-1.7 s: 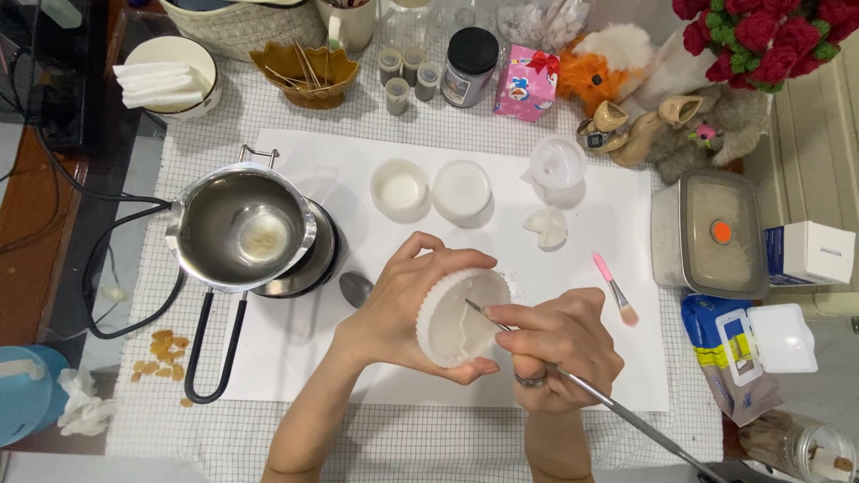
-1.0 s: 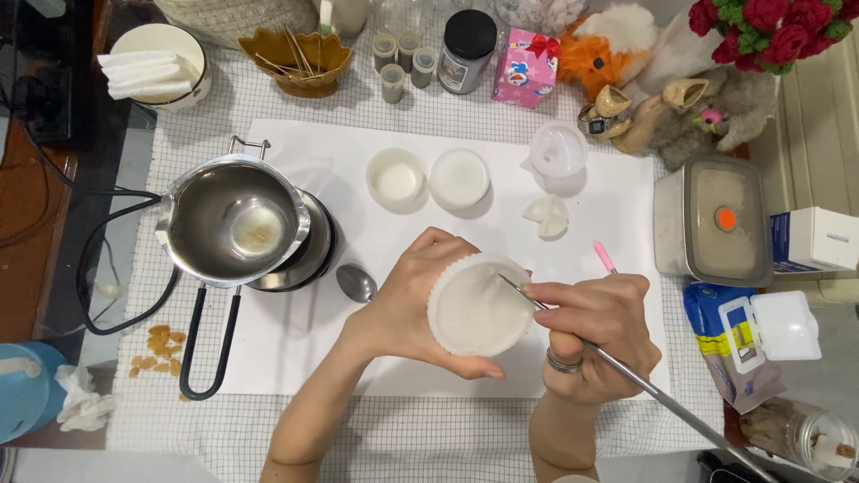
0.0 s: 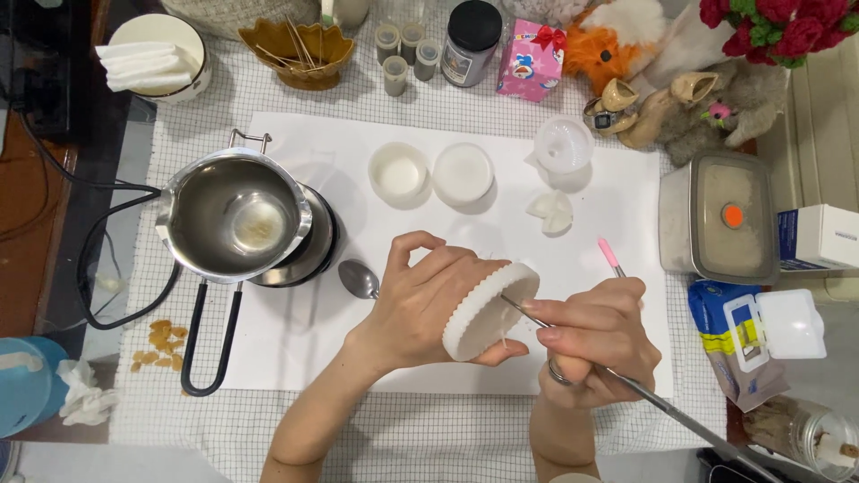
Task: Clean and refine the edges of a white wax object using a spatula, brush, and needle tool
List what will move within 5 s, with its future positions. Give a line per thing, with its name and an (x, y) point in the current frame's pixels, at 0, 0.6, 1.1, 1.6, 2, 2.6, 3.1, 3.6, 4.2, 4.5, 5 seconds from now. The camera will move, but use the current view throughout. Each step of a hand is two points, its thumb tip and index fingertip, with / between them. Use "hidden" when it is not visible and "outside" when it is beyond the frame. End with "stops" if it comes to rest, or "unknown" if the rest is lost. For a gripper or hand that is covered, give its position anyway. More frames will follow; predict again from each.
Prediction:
round white scalloped wax piece: (489, 310) (493, 314) (479, 302) (474, 305) (476, 310) (455, 304) (476, 353) (484, 335) (507, 323) (508, 345) (504, 344)
long thin metal spatula: (642, 392) (659, 375) (642, 362) (638, 344) (652, 354) (728, 389) (724, 366) (732, 374) (666, 381) (665, 403) (620, 406)
left hand: (526, 350)/(503, 273) (539, 373)/(517, 263) (533, 346)/(495, 247) (517, 372)/(501, 246) (496, 397)/(517, 288) (465, 392)/(498, 262) (465, 459)/(535, 312) (494, 431)/(531, 295) (521, 406)/(511, 234) (521, 428)/(527, 282) (529, 410)/(528, 281)
right hand: (574, 360)/(552, 338) (583, 347)/(560, 331) (565, 340)/(541, 331) (564, 334)/(534, 326) (565, 347)/(539, 330) (687, 388)/(646, 359) (653, 356)/(608, 335) (721, 367)/(662, 344) (593, 358)/(597, 340) (611, 397)/(594, 356) (585, 396)/(569, 366)

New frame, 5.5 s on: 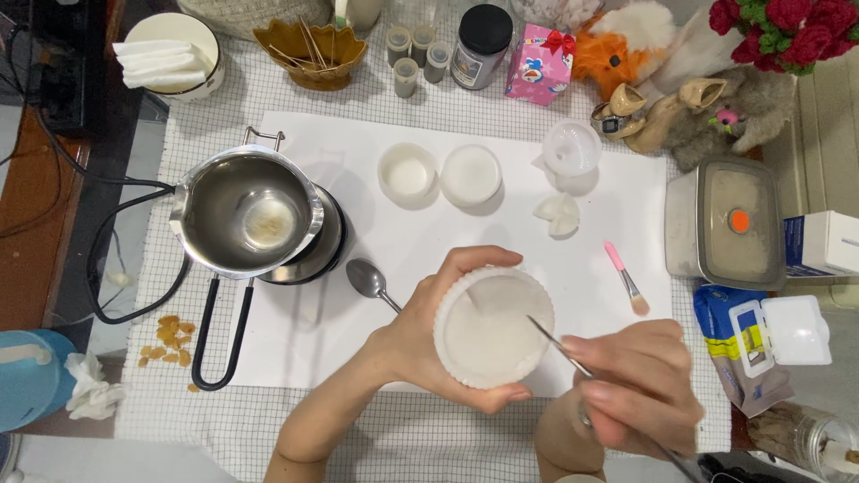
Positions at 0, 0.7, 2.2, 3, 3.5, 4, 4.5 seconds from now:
round white scalloped wax piece: (493, 327) (481, 281) (466, 234) (480, 251) (473, 247) (481, 237) (480, 246)
long thin metal spatula: (617, 405) (626, 328) (623, 275) (553, 287) (563, 287) (551, 284) (553, 283)
left hand: (517, 397)/(510, 260) (495, 308)/(488, 214) (507, 271)/(505, 219) (516, 283)/(512, 218) (489, 245)/(507, 217) (512, 272)/(480, 175) (507, 269)/(495, 204)
right hand: (606, 435)/(593, 388) (600, 314)/(575, 310) (607, 291)/(634, 286) (554, 287)/(549, 251) (544, 282)/(542, 245) (534, 275)/(537, 280) (539, 274)/(539, 286)

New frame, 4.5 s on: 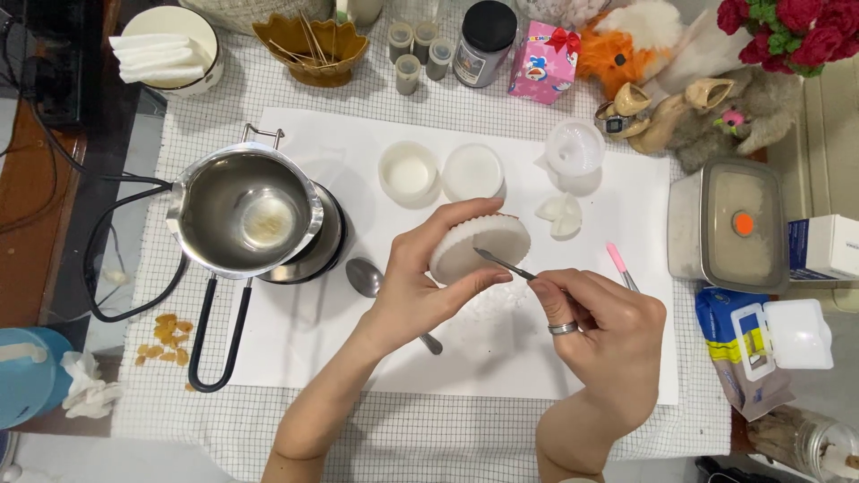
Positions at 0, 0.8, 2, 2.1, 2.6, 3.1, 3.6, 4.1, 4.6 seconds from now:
round white scalloped wax piece: (479, 250) (467, 250) (461, 246) (462, 245) (467, 243) (462, 246) (470, 239) (459, 244) (462, 249)
long thin metal spatula: (553, 287) (563, 282) (556, 278) (557, 278) (555, 279) (555, 273) (560, 278) (557, 273) (558, 270)
left hand: (507, 273)/(495, 207) (504, 259)/(484, 226) (499, 253)/(482, 222) (500, 250)/(483, 223) (502, 254)/(489, 188) (497, 248)/(488, 207) (501, 250)/(490, 200) (496, 247)/(485, 212) (495, 234)/(491, 211)
right hand: (540, 278)/(539, 290) (532, 262)/(531, 280) (525, 256)/(525, 275) (527, 253)/(526, 271) (520, 258)/(524, 282) (522, 251)/(523, 271) (524, 256)/(528, 283) (519, 249)/(523, 272) (519, 242)/(524, 268)

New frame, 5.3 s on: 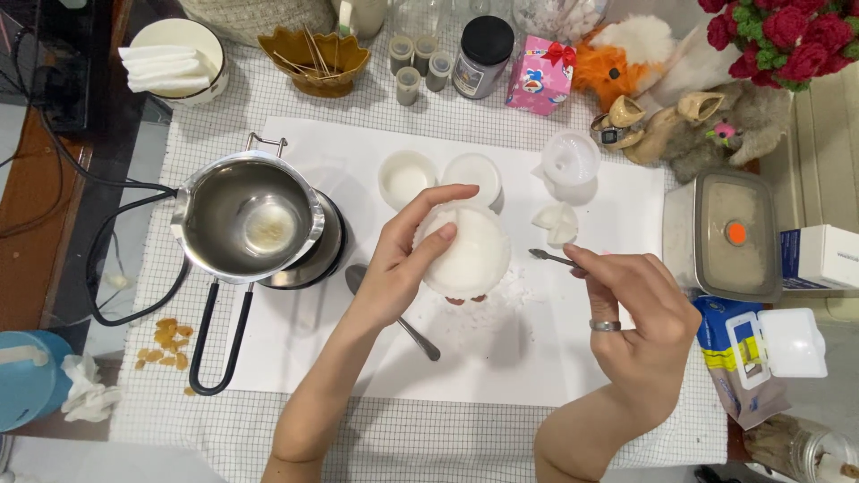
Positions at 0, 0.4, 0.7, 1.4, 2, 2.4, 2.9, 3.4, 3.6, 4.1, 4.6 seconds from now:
round white scalloped wax piece: (463, 251) (465, 258) (469, 266) (501, 257) (514, 317) (525, 339) (525, 346) (526, 342) (521, 350) (520, 356) (516, 358)
long thin metal spatula: (601, 272) (613, 315) (617, 323) (726, 329) (675, 363) (679, 384) (678, 373) (680, 375) (677, 374) (675, 368) (674, 375)
left hand: (454, 226)/(473, 196) (459, 232)/(479, 206) (470, 252)/(483, 214) (511, 329)/(485, 192) (532, 392)/(524, 258) (534, 415)/(541, 276) (532, 424)/(542, 282) (534, 426)/(542, 277) (533, 427)/(544, 290) (529, 428)/(544, 295) (533, 421)/(542, 299)
right hand: (603, 306)/(574, 256) (566, 315)/(602, 327) (546, 344)/(617, 338) (686, 327)/(720, 289) (616, 336)/(609, 323) (625, 365)/(610, 342) (626, 354)/(609, 340) (617, 347)/(601, 334) (614, 346)/(595, 336) (604, 346)/(585, 337) (594, 350)/(572, 344)

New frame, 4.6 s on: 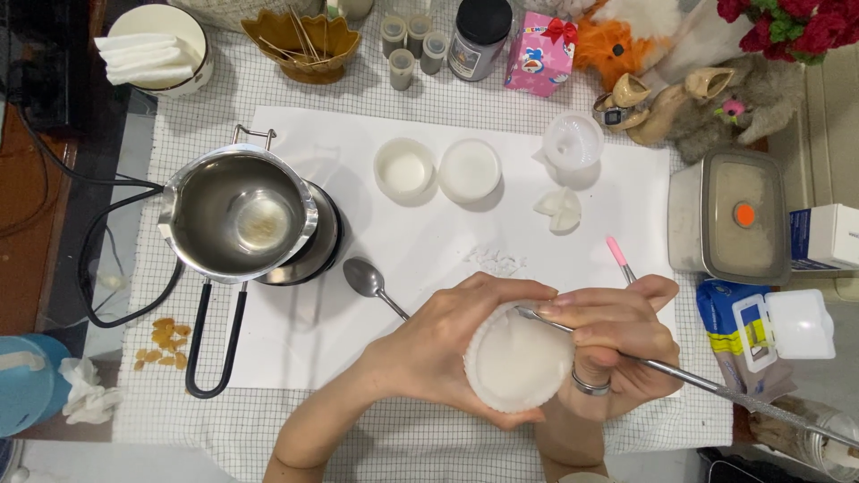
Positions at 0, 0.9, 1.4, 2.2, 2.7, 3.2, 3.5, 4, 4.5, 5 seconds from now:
round white scalloped wax piece: (518, 356) (506, 358) (496, 342) (497, 352) (514, 337) (514, 354) (513, 354) (509, 342) (497, 356) (485, 369)
long thin metal spatula: (685, 374) (693, 368) (702, 381) (723, 356) (714, 382) (693, 397) (691, 397) (684, 389) stops
left hand: (536, 420)/(544, 294) (510, 425)/(540, 296) (484, 413)/(516, 276) (484, 455)/(513, 283) (511, 431)/(531, 264) (516, 447)/(542, 289) (515, 445)/(539, 290) (517, 432)/(533, 281) (497, 443)/(527, 295) (471, 454)/(526, 311)
right hand: (600, 349)/(576, 341) (589, 345)/(570, 337) (644, 384)/(624, 370) (681, 352)/(659, 339) (677, 377)/(652, 349) (627, 387)/(614, 358) (616, 381)/(609, 358) (591, 354)/(582, 337) (578, 359)/(571, 345) (584, 365)/(566, 353)

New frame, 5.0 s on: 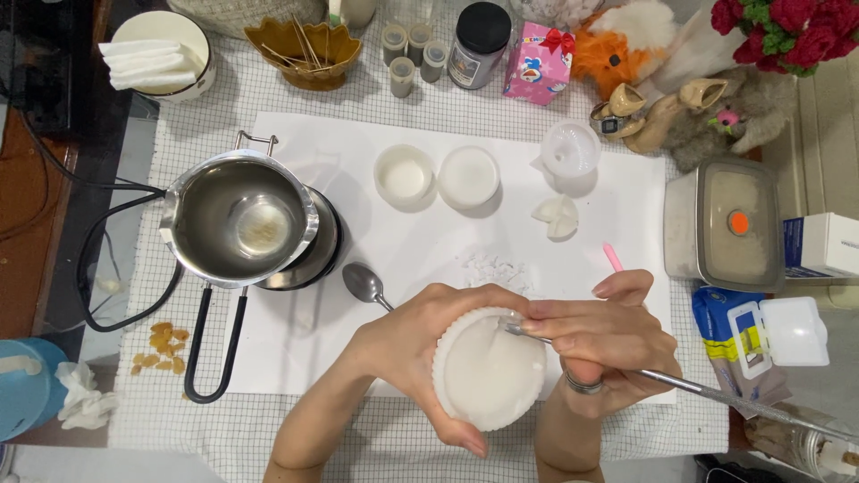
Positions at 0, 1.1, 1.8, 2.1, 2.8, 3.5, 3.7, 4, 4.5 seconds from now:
round white scalloped wax piece: (489, 369) (496, 350) (505, 348) (503, 353) (489, 374) (485, 407) (494, 382) (495, 379) (509, 358)
long thin metal spatula: (679, 384) (692, 388) (685, 386) (683, 376) (675, 392) (658, 339) (689, 327) (713, 295) (725, 256)
left hand: (474, 453)/(529, 312) (486, 445)/(532, 297) (516, 434)/(534, 291) (511, 439)/(534, 295) (476, 464)/(533, 319) outside/(538, 362) (468, 476)/(545, 345) (489, 479)/(541, 331) (511, 455)/(553, 318)
right hand: (587, 364)/(568, 352) (615, 373)/(595, 353) (592, 359)/(583, 342) (594, 357)/(583, 344) (588, 375)/(569, 363) (606, 377)/(580, 371) (671, 361)/(622, 360) (656, 297)/(622, 295) (664, 271)/(633, 270)

